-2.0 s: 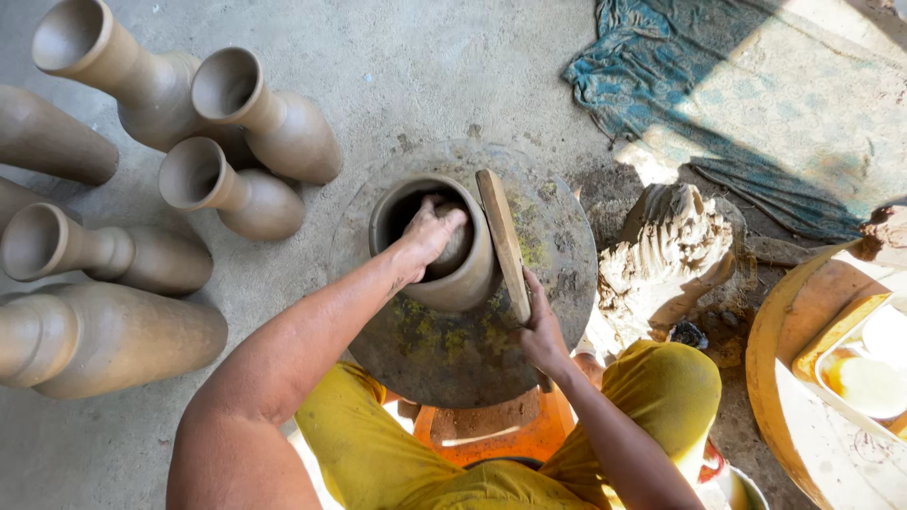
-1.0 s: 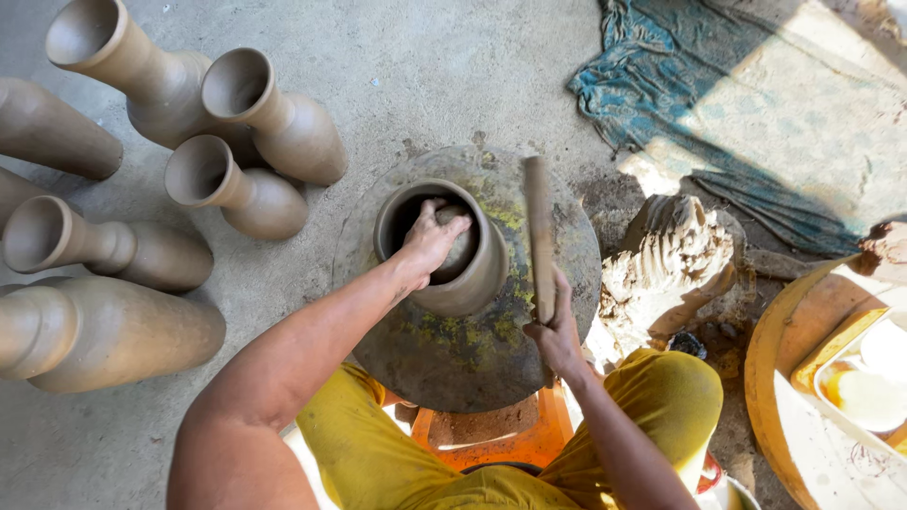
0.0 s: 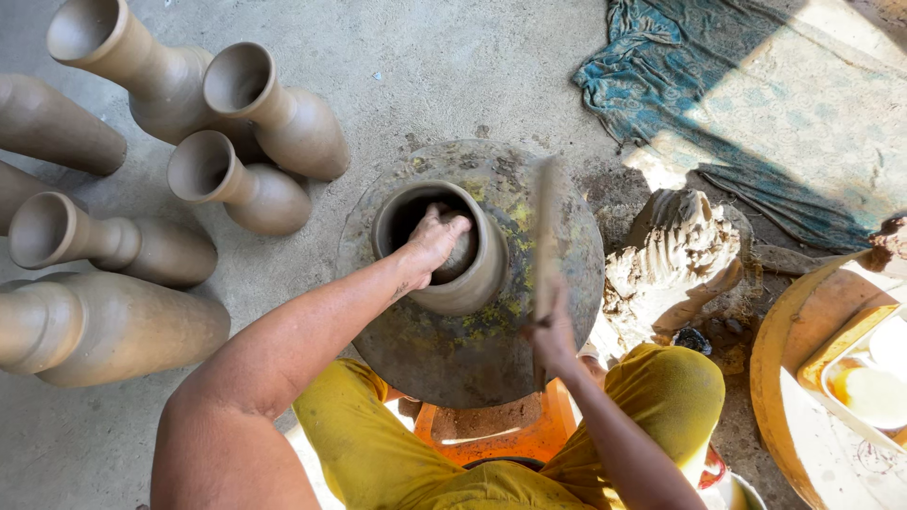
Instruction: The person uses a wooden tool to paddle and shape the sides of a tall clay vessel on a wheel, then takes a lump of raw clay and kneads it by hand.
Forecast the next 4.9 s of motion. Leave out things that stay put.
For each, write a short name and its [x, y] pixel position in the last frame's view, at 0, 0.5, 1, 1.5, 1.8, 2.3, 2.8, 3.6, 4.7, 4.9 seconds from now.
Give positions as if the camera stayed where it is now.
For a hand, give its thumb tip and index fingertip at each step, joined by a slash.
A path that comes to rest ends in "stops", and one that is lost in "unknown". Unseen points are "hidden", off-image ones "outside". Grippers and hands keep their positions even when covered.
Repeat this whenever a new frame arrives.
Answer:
wooden paddle: [544, 258] [511, 255] [503, 248] [564, 249] [539, 258] [518, 250] [569, 246] [545, 254] [557, 254] [517, 261]
left hand: [468, 221]/[436, 205] [466, 217]/[440, 202] [465, 213]/[444, 206] [468, 225]/[431, 211] [466, 223]/[426, 208] [471, 224]/[448, 208] [474, 225]/[442, 209] [475, 226]/[455, 208] [469, 228]/[441, 208] [469, 228]/[440, 210]
right hand: [530, 325]/[539, 261] [519, 330]/[531, 270] [518, 329]/[526, 264] [529, 322]/[553, 266] [520, 328]/[548, 273] [522, 328]/[537, 264] [529, 319]/[559, 266] [525, 336]/[553, 281] [530, 335]/[554, 278] [525, 336]/[537, 274]

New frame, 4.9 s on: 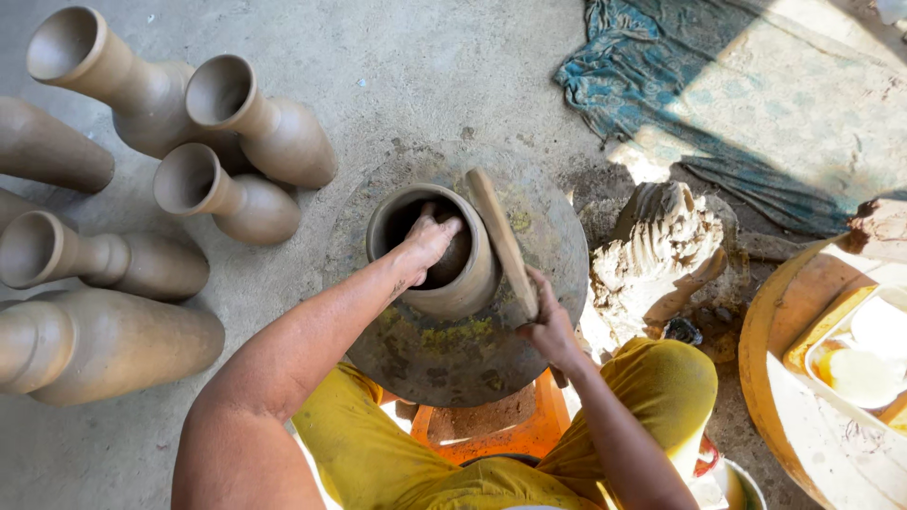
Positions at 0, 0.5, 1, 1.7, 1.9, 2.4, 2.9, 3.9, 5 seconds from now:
wooden paddle: [507, 255] [531, 258] [518, 261] [508, 259] [501, 256] [554, 243] [499, 263] [530, 248] [491, 263]
round anvil stone: [446, 249] [449, 240] [447, 247] [429, 261] [424, 265] [426, 260] [437, 257] [419, 259] [426, 255]
tall cylindrical clay vessel: [432, 251] [435, 242] [433, 246] [420, 249] [410, 256] [417, 255] [420, 250] [408, 254] [412, 249]
left hand: [457, 224]/[429, 208] [462, 221]/[429, 205] [461, 213]/[447, 211] [458, 245]/[445, 246] [453, 247]/[441, 250] [450, 238]/[448, 248] [456, 225]/[466, 239] [434, 239]/[435, 247] [445, 223]/[454, 239]
right hand: [519, 329]/[527, 267] [519, 337]/[533, 271] [523, 336]/[534, 278] [512, 338]/[523, 276] [515, 330]/[521, 268] [530, 316]/[550, 263] [516, 334]/[520, 271] [525, 327]/[532, 267] [508, 332]/[522, 271]

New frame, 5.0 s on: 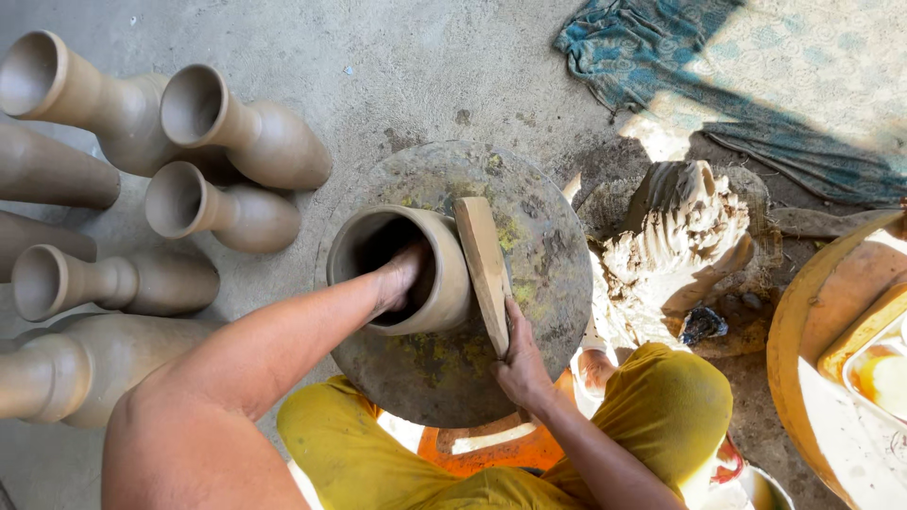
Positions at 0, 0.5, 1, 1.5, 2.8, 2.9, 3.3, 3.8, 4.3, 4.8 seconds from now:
wooden paddle: [485, 280] [541, 246] [482, 274] [483, 264] [523, 260] [502, 279] [489, 290] stops
left hand: [433, 239]/[447, 251] [427, 235]/[438, 247] [420, 239]/[429, 248] unknown
right hand: [509, 355]/[519, 288] [518, 334]/[540, 274] [512, 347]/[519, 280] [505, 348]/[505, 281] [513, 346]/[533, 285] [517, 353]/[520, 286] [510, 366]/[514, 298] [521, 358]/[525, 294] [506, 357]/[508, 288] [512, 363]/[511, 298]

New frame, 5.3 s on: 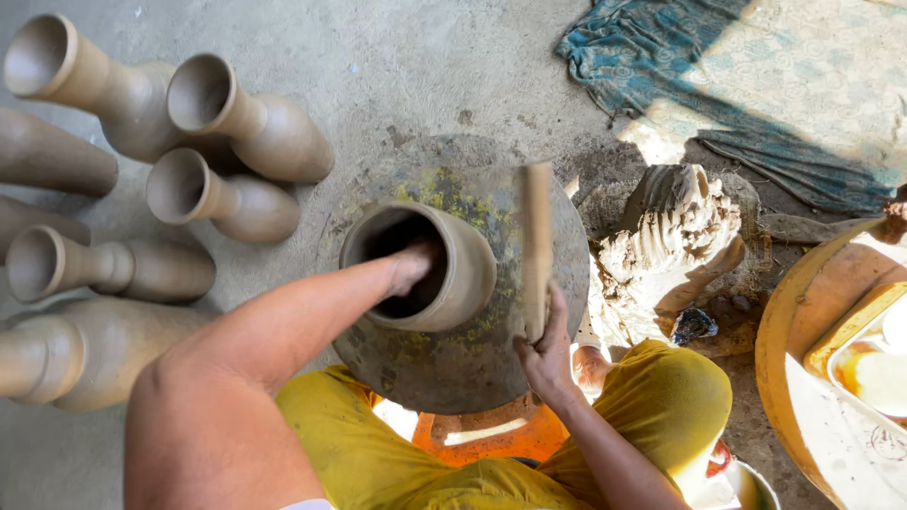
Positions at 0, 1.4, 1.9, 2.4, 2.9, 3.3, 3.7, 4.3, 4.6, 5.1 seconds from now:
wooden paddle: [536, 262] [498, 270] [517, 263] [512, 277] [512, 272] [542, 280] [528, 272] [533, 268] [520, 286] [538, 345]
round anvil stone: [429, 269] hidden hidden [439, 264] [436, 259] [437, 263] [438, 258] [374, 258] [178, 413] [292, 474]
tall cylindrical clay vessel: [417, 266] hidden hidden [422, 261] [417, 257] [421, 260] [421, 252] [432, 251] stops
right hand: [519, 341]/[548, 282] [517, 345]/[521, 282] [522, 349]/[536, 288] [510, 350]/[531, 288] [511, 353]/[529, 290] [502, 357]/[538, 299] [503, 359]/[533, 298] [513, 344]/[544, 288] [501, 360]/[528, 308] [496, 406]/[529, 373]

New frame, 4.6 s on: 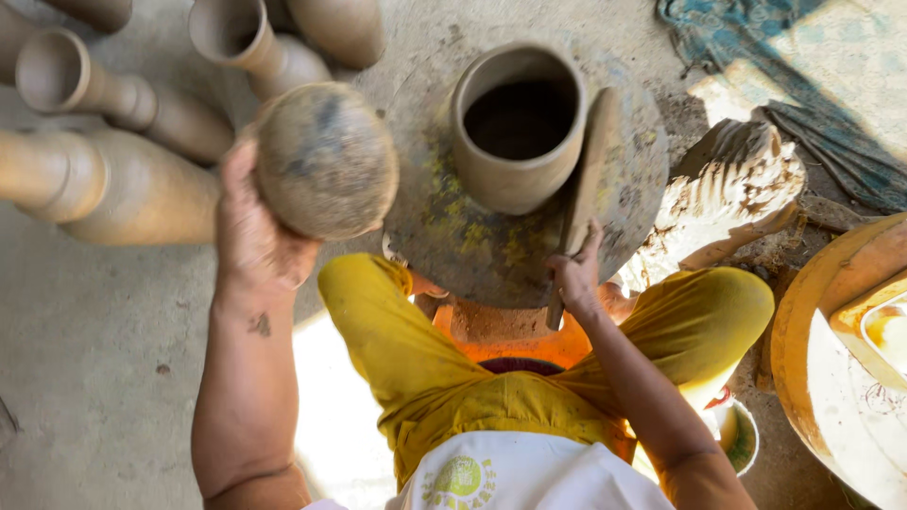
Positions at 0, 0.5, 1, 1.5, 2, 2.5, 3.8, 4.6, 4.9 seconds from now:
wooden paddle: [590, 187] [597, 242] [581, 229] [587, 220] [627, 212] [592, 174] [580, 183] outside outside
round anvil stone: [326, 160] [307, 342] hidden hidden hidden hidden hidden hidden hidden
tall cylindrical clay vessel: [519, 127] [519, 127] [519, 127] [519, 127] [519, 127] [507, 127] [506, 132] [498, 145] [527, 145]
left hand: [243, 138]/[290, 102] [283, 328]/[278, 332] [372, 329]/[378, 335] [377, 330]/[375, 333] [324, 230]/[307, 208] [559, 153]/[554, 133] [459, 79]/[466, 48] [523, 182]/[542, 140] [577, 191]/[583, 138]
right hand: [551, 258]/[591, 211] [545, 293]/[580, 270] [548, 281]/[551, 273] [558, 270]/[568, 256] [583, 270]/[622, 234] [576, 257]/[607, 198] [558, 265]/[592, 203] [808, 357]/outside [904, 457]/outside

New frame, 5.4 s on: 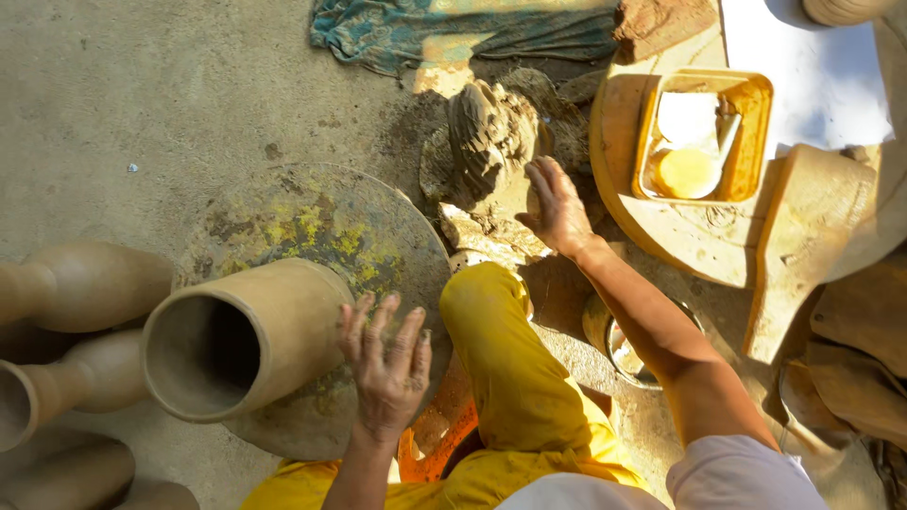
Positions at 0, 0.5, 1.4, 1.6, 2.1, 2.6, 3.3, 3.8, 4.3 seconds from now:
lump of raw clay: hidden hidden [495, 184] [468, 186] [431, 218] [435, 220] [403, 185] [397, 227] [408, 226]
handful of raw clay: hidden hidden hidden hidden hidden [510, 170] outside hidden hidden
left hand: [424, 334]/[416, 313] [412, 287]/[408, 266] [433, 292]/[425, 266] [416, 214]/[417, 194] [398, 204]/[424, 187] [401, 208]/[428, 192] [353, 190]/[384, 153] [359, 217]/[400, 190] [373, 216]/[410, 191]
right hand: [521, 217]/[536, 164] [454, 159]/[466, 96] [486, 180]/[505, 194] [463, 208]/[469, 201] [492, 179]/[506, 99] [500, 183]/[514, 166] [515, 135]/[523, 96] [495, 190]/[499, 121] [494, 194]/[504, 165]

